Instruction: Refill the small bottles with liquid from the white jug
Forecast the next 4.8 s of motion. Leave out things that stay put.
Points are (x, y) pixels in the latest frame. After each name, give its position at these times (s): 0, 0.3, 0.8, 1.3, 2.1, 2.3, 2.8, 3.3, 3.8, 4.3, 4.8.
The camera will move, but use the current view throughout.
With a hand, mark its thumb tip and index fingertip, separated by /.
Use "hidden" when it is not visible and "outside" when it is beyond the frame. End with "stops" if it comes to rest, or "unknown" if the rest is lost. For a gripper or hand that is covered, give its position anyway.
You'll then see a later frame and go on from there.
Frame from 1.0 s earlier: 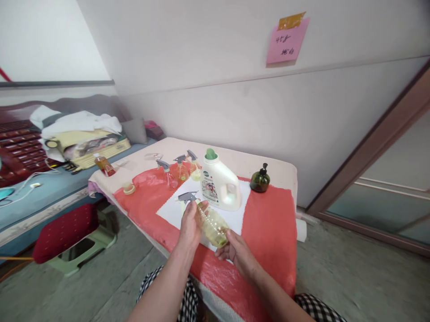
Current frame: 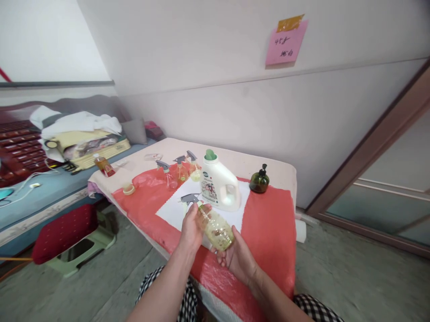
large yellow ribbed spray bottle: (215, 228) (212, 229) (213, 228) (213, 230) (213, 230) (213, 231) (212, 234) (215, 241) (228, 258) (282, 186) hidden
left hand: (197, 201)/(201, 203) (195, 201)/(199, 205) (197, 202)/(199, 204) (198, 201)/(199, 204) (202, 202)/(202, 203) (201, 203)/(201, 204) (201, 204)/(201, 205) (214, 213)/(217, 209) (228, 224)/(232, 219) (217, 209)/(222, 213) (215, 208)/(219, 212)
right hand: (230, 225)/(214, 233) (229, 224)/(216, 230) (213, 245)/(224, 220) (225, 231)/(217, 228) (213, 245)/(221, 222) (214, 245)/(220, 223) (216, 246)/(217, 224) (225, 245)/(215, 226) (239, 254)/(227, 229) (274, 186)/(284, 181) unknown

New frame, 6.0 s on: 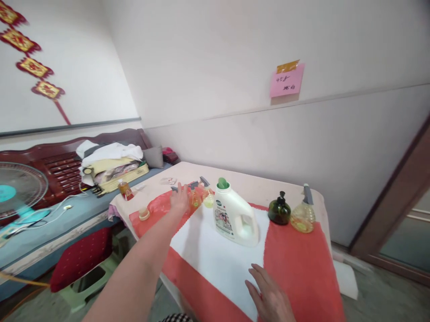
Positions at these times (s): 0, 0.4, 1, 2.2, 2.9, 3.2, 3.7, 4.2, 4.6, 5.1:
pink translucent bottle: (186, 202) (183, 207) (251, 276) (235, 276) (236, 274) (242, 268) (227, 262) (223, 263) stops
gray spray head with tube: (175, 189) (168, 190) (216, 239) (207, 237) (186, 236) (168, 243) (176, 241) (179, 241) stops
white jug with green spout: (234, 216) (234, 216) (234, 216) (234, 216) (234, 216) (234, 216) (234, 216) (234, 216) (235, 212) (310, 262)
left hand: (190, 188)/(188, 187) (180, 192)/(178, 191) (225, 252)/(201, 228) (217, 242)/(218, 241) (192, 234)/(196, 238) (171, 238)/(179, 240) (177, 236)/(185, 240) (179, 236)/(185, 239) stops
right hand: (250, 281)/(249, 271) (249, 277)/(247, 270) (272, 273)/(251, 267) (246, 288)/(244, 259) (247, 303)/(244, 260) (247, 286)/(251, 257) (226, 280)/(236, 255) (236, 241)/(245, 230) (226, 214)/(235, 209) (283, 265)/(286, 246)

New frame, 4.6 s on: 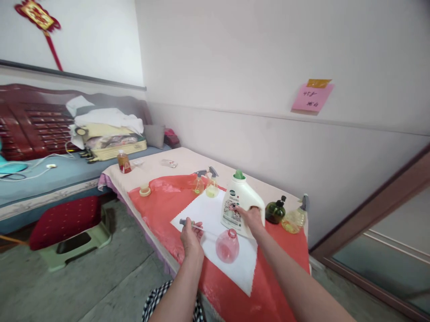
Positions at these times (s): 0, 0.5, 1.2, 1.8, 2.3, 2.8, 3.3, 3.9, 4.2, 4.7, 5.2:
white jug with green spout: (242, 205) (307, 255) (323, 262) (321, 256) (322, 253) (321, 251) stops
right hand: (236, 205)/(242, 202) (286, 254)/(289, 240) (294, 256)/(287, 229) (294, 250)/(281, 223) (294, 248)/(281, 222) stops

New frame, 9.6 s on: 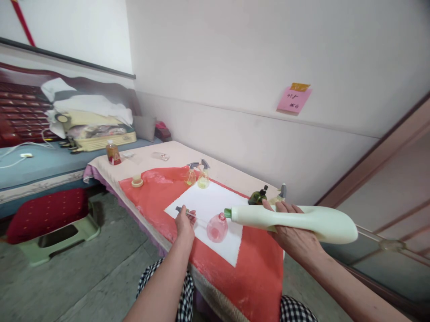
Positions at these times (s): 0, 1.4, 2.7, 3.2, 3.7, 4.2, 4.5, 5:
pink translucent bottle: (217, 228) (217, 228) (217, 228) (232, 230) (238, 231) (236, 233) (237, 235) (240, 239)
gray spray head with tube: (180, 209) (183, 209) (187, 199) (219, 203) (223, 203) stops
white jug with green spout: (293, 220) (289, 226) (238, 197) stops
left hand: (185, 205)/(188, 209) (187, 205)/(190, 209) (194, 197)/(196, 199) (225, 208)/(225, 209) (229, 210)/(228, 210) stops
right hand: (271, 219)/(263, 200) (267, 226)/(270, 210) (214, 235)/(224, 216) (229, 241)/(237, 220) (234, 243)/(240, 221) (234, 244)/(236, 223) (239, 243)/(236, 225) (245, 239)/(235, 229)

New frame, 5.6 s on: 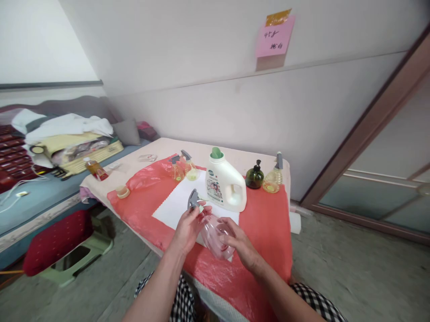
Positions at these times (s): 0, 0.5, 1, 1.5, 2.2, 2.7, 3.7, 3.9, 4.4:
pink translucent bottle: (216, 236) (215, 239) (209, 228) (210, 228) (214, 227) (213, 228) (212, 228) (213, 227) (210, 222)
gray spray head with tube: (193, 199) (194, 200) (182, 202) (183, 201) (187, 196) (188, 195) (187, 196) (188, 196) (180, 199)
left hand: (198, 207)/(203, 203) (202, 208)/(205, 208) (189, 202)/(192, 204) (188, 203)/(189, 204) (190, 204)/(190, 203) (190, 204)/(190, 203) (190, 204)/(191, 201) (192, 205)/(192, 202) (193, 205)/(188, 202)
right hand: (221, 237)/(217, 223) (222, 232)/(213, 227) (208, 247)/(217, 217) (211, 243)/(218, 217) (226, 219)/(215, 223) (225, 220)/(214, 223) (224, 220)/(212, 223) (225, 220)/(213, 223) (216, 228)/(221, 214)

